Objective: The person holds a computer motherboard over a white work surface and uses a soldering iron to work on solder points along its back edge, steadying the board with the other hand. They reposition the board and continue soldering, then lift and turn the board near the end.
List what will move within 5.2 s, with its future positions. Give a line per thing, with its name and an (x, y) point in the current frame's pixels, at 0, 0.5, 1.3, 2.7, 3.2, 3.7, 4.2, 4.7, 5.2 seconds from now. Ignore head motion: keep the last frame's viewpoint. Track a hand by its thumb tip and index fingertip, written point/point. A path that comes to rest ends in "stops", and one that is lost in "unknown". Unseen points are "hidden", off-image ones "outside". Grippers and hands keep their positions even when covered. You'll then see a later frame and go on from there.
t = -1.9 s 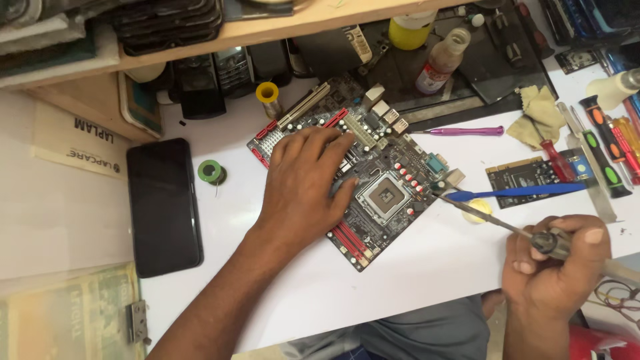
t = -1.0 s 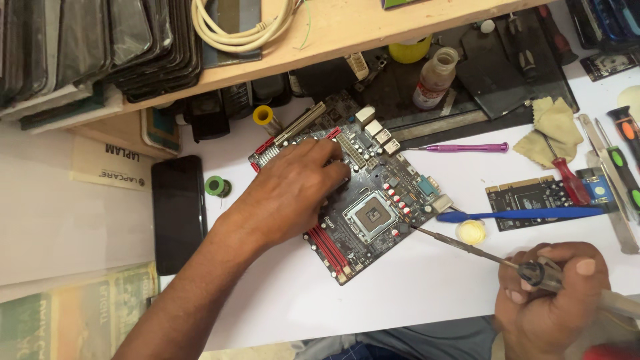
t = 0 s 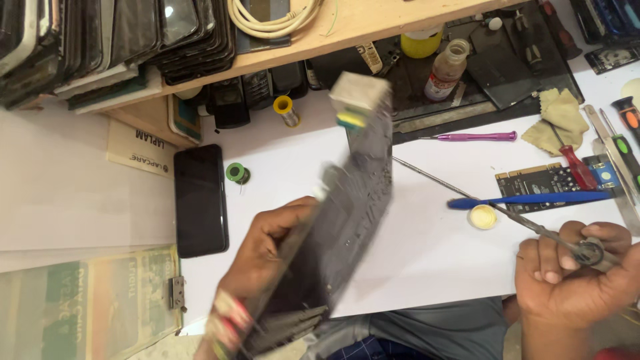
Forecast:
black computer motherboard: (325, 220) (318, 181) (327, 155) (302, 160) stops
soldering iron: (586, 252) (510, 205) (448, 177) (364, 194) (377, 209) (357, 201) (351, 199) stops
left hand: (314, 270)/(328, 223) (305, 184)/(316, 178) (289, 147)/(305, 144) (261, 184)/(275, 179) stops
right hand: outside/(589, 247) (553, 198)/(511, 201) (476, 168)/(450, 174) (370, 185)/(377, 186) (377, 198)/(381, 198) (363, 197)/(371, 192) (354, 196)/(365, 187) (350, 195)/(362, 189) (350, 194)/(363, 195)

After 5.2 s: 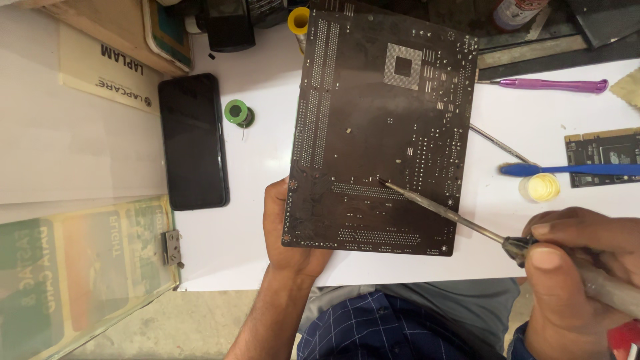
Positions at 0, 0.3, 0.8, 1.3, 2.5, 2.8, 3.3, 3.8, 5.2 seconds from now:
black computer motherboard: (379, 133) (378, 131) (377, 132) (379, 132) (364, 179) (357, 177) (366, 168) (377, 167) (372, 163)
soldering iron: (518, 248) (518, 242) (517, 233) (557, 211) (542, 224) (552, 234) (526, 176) (550, 221) (546, 220)
left hand: (289, 179)/(320, 173) (290, 177)/(320, 172) (288, 174)/(318, 169) (279, 151)/(311, 154) (308, 138)/(275, 155) (336, 145)/(299, 130) (350, 148)/(305, 108) (356, 147)/(312, 109) (351, 141)/(299, 91)
right hand: (535, 240)/(554, 240) (538, 231)/(554, 229) (552, 218)/(561, 200) (577, 232)/(595, 202) (535, 244)/(555, 208) (590, 254)/(545, 237) (540, 213)/(527, 211) (545, 200)/(547, 205) (555, 183)/(554, 189)

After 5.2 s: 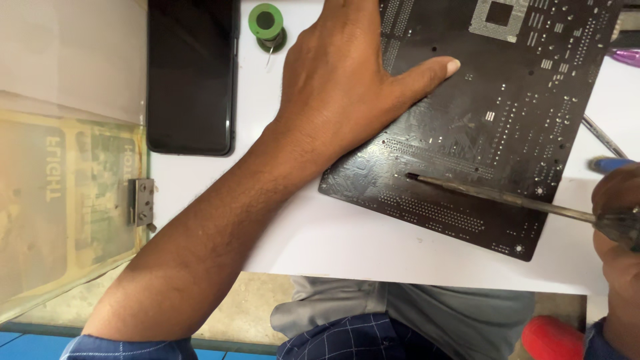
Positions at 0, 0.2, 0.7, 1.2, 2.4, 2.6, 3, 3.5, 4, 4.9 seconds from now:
black computer motherboard: (468, 106) (467, 106) (467, 108) (471, 109) (489, 22) (490, 22) (491, 22) (492, 21) (490, 21) (491, 15)
soldering iron: (615, 224) (601, 221) (600, 221) (619, 220) outside outside outside outside outside outside
left hand: (445, 69)/outside (446, 70)/outside (442, 74)/outside (429, 60)/(372, 47) outside outside outside outside outside outside
right hand: (634, 182)/(639, 189) (621, 189)/(633, 183) (617, 195)/(584, 206) (625, 188)/(597, 192) outside outside outside outside (630, 227)/outside outside

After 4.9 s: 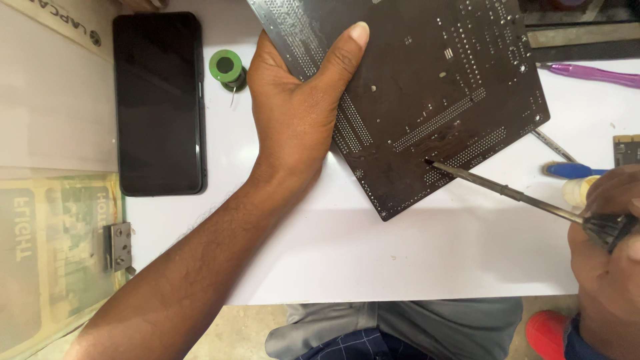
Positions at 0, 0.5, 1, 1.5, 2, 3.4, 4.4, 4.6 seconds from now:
black computer motherboard: (402, 66) (411, 43) (408, 43) (406, 45) (405, 45) (403, 51) (417, 46) (422, 46)
soldering iron: (602, 228) (629, 200) (591, 225) (607, 236) (604, 237) (582, 255) outside outside
left hand: (352, 37)/(343, 26) (333, 1)/(346, 2) (351, 9)/(343, 0) (351, 13)/(343, 4) (348, 13)/(340, 6) (352, 17)/(342, 6) (353, 12)/outside (358, 12)/outside
right hand: (580, 216)/(592, 227) (627, 201)/(636, 196) (610, 223)/(626, 215) (602, 227)/(628, 221) (621, 233)/(629, 224) (581, 264)/(598, 263) outside outside

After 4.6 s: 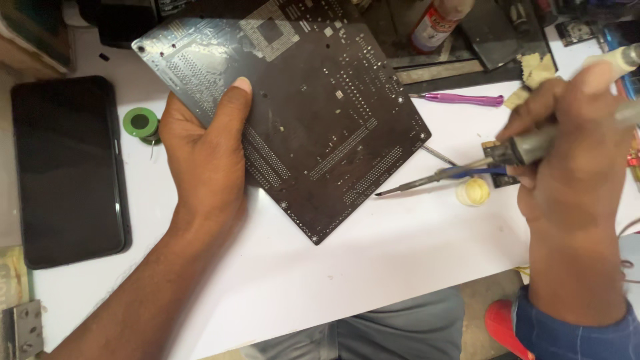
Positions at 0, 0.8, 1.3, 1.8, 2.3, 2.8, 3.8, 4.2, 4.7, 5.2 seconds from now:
black computer motherboard: (297, 105) (293, 96) (294, 87) (297, 96) (299, 90) stops
soldering iron: (505, 154) (500, 89) (498, 101) (541, 192) (478, 234) (468, 228) (472, 219) stops
left hand: (238, 86)/(237, 73) (236, 77)/(238, 69) (243, 70)/(240, 65) (240, 79)/(239, 70) (240, 69)/(241, 64) stops
right hand: (599, 87)/(524, 146) (534, 24)/(502, 84) (536, 31)/(509, 75) (593, 191)/(545, 193) (499, 230)/(499, 224) (485, 236)/(489, 211) (500, 226)/(492, 211) (496, 222)/(495, 211) stops

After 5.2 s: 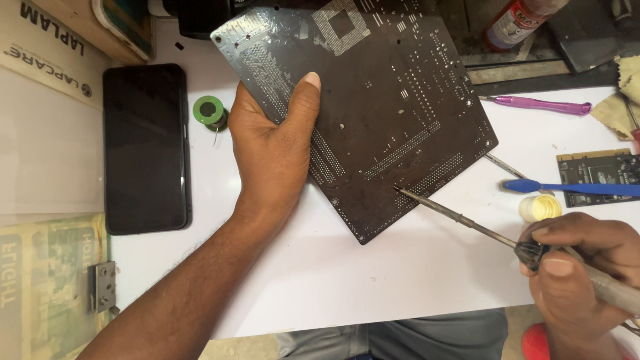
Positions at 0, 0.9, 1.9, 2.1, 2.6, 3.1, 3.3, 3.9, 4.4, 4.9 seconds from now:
soldering iron: (530, 252) (530, 251) (537, 251) (535, 250) (534, 251) (535, 251) (537, 249) (570, 242) (552, 245) (534, 266)
right hand: (560, 256)/(556, 241) (561, 258)/(558, 245) (572, 258)/(561, 247) (566, 260)/(557, 247) (565, 257)/(559, 245) (566, 257)/(558, 243) (568, 255)/(558, 242) (623, 249)/(586, 240) (565, 261)/(566, 238) (536, 272)/(548, 244)

